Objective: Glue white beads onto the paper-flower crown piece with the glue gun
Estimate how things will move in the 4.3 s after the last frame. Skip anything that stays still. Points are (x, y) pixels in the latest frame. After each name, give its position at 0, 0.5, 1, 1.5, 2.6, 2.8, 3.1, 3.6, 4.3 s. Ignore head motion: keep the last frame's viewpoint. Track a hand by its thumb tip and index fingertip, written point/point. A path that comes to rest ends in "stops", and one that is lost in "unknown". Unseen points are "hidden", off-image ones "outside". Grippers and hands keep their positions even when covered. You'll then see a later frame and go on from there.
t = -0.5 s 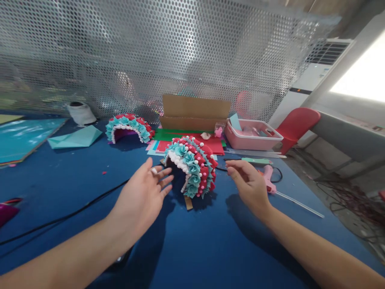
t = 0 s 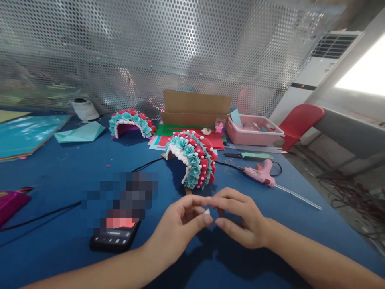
teal and red paper-flower crown piece with white beads: (192, 157) (192, 157) (192, 157) (192, 157) (192, 157) (194, 157) (193, 158) (194, 153) (192, 145)
left hand: (214, 214)/(212, 205) (211, 209)/(203, 197) (209, 208)/(199, 199) (207, 206)/(194, 201) (173, 157)/(170, 169) (192, 164)/(182, 162) (193, 162)/(188, 154) (182, 147)/(183, 148) (174, 138)/(177, 138)
right hand: (216, 220)/(204, 201) (212, 215)/(205, 210) (210, 216)/(204, 211) (211, 214)/(205, 212) (232, 174)/(231, 180) (226, 177)/(227, 180) (222, 181)/(223, 183) (233, 166)/(230, 170) (219, 153)/(217, 152)

